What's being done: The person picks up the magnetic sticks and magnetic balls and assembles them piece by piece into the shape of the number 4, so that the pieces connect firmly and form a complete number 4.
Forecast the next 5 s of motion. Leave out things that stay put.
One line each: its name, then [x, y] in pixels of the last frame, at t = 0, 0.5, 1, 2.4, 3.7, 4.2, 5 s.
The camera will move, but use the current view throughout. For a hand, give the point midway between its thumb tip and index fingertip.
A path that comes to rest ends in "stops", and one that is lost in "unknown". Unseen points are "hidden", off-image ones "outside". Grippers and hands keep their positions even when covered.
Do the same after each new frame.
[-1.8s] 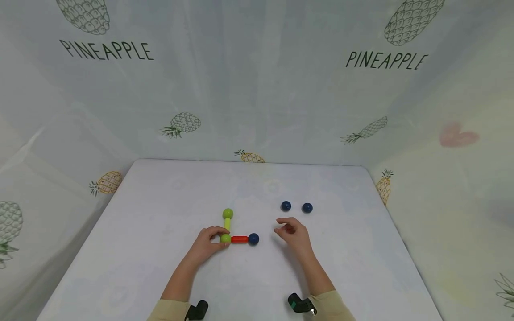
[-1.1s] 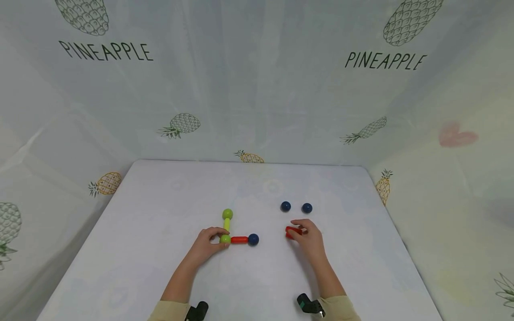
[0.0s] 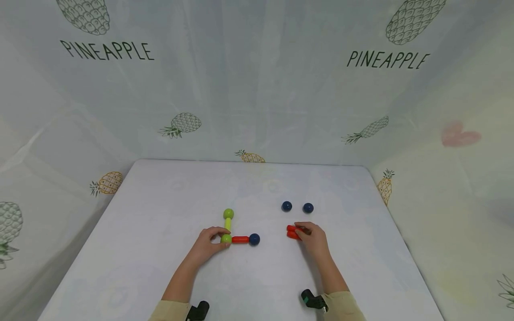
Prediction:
red magnetic stick: [296, 229] [295, 229] [295, 226] [275, 223] [262, 222] [259, 221] [255, 223]
right hand: [298, 231] [298, 231] [297, 228] [278, 223] [263, 221] [260, 220] [256, 220]

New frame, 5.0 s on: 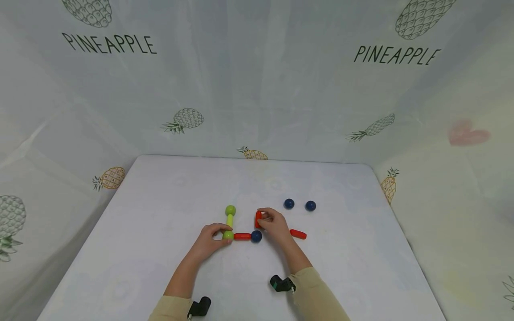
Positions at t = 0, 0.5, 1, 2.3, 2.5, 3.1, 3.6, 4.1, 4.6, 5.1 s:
right hand: [259, 218] [257, 218] [257, 219] [279, 205] [283, 205] [291, 203] [289, 204] [288, 204] [289, 202] [285, 201]

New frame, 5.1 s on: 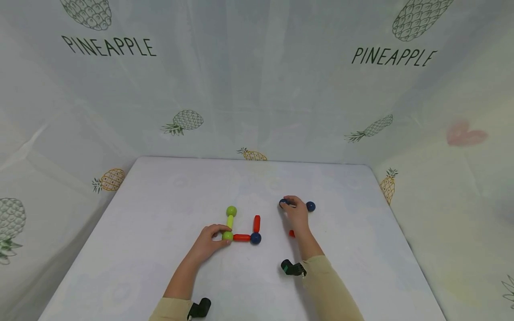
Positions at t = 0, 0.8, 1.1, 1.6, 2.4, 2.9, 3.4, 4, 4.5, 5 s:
dark blue magnetic ball: [284, 203] [269, 206] [265, 207] [260, 208] stops
right hand: [284, 202] [270, 205] [265, 206] [260, 208] stops

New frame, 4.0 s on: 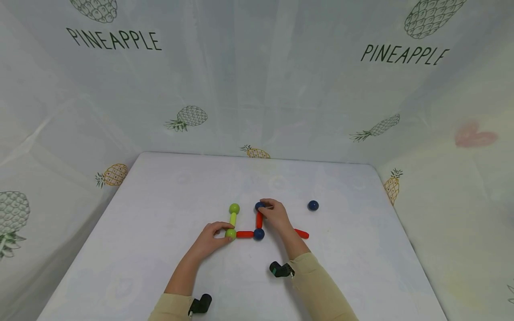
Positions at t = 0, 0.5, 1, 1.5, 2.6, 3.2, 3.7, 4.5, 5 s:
right hand: [260, 207] [260, 207] [260, 208] [264, 208] [288, 221] [297, 230] [300, 234] stops

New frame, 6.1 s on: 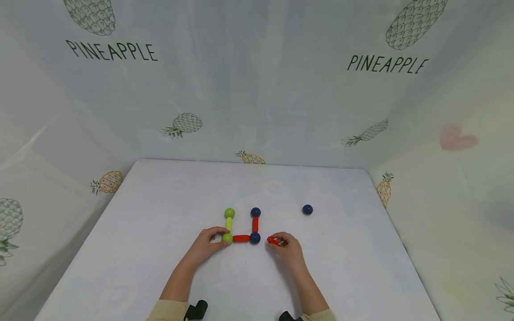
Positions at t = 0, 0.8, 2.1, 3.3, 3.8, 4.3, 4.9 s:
red magnetic stick: [274, 242] [262, 246] [255, 253] [256, 251] stops
right hand: [272, 244] [260, 249] [256, 252] [256, 250] [266, 243] [284, 233] [303, 223]

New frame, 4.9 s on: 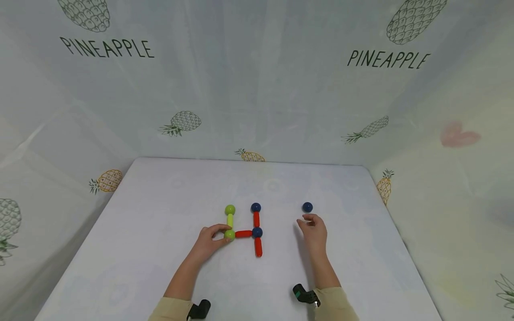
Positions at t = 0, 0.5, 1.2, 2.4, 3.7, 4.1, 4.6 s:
dark blue magnetic ball: [308, 207] [308, 207] [307, 207] [308, 208] [289, 226] [283, 231] [277, 239]
right hand: [303, 221] [309, 215] [307, 211] [306, 210] [289, 228] [283, 233] [276, 241]

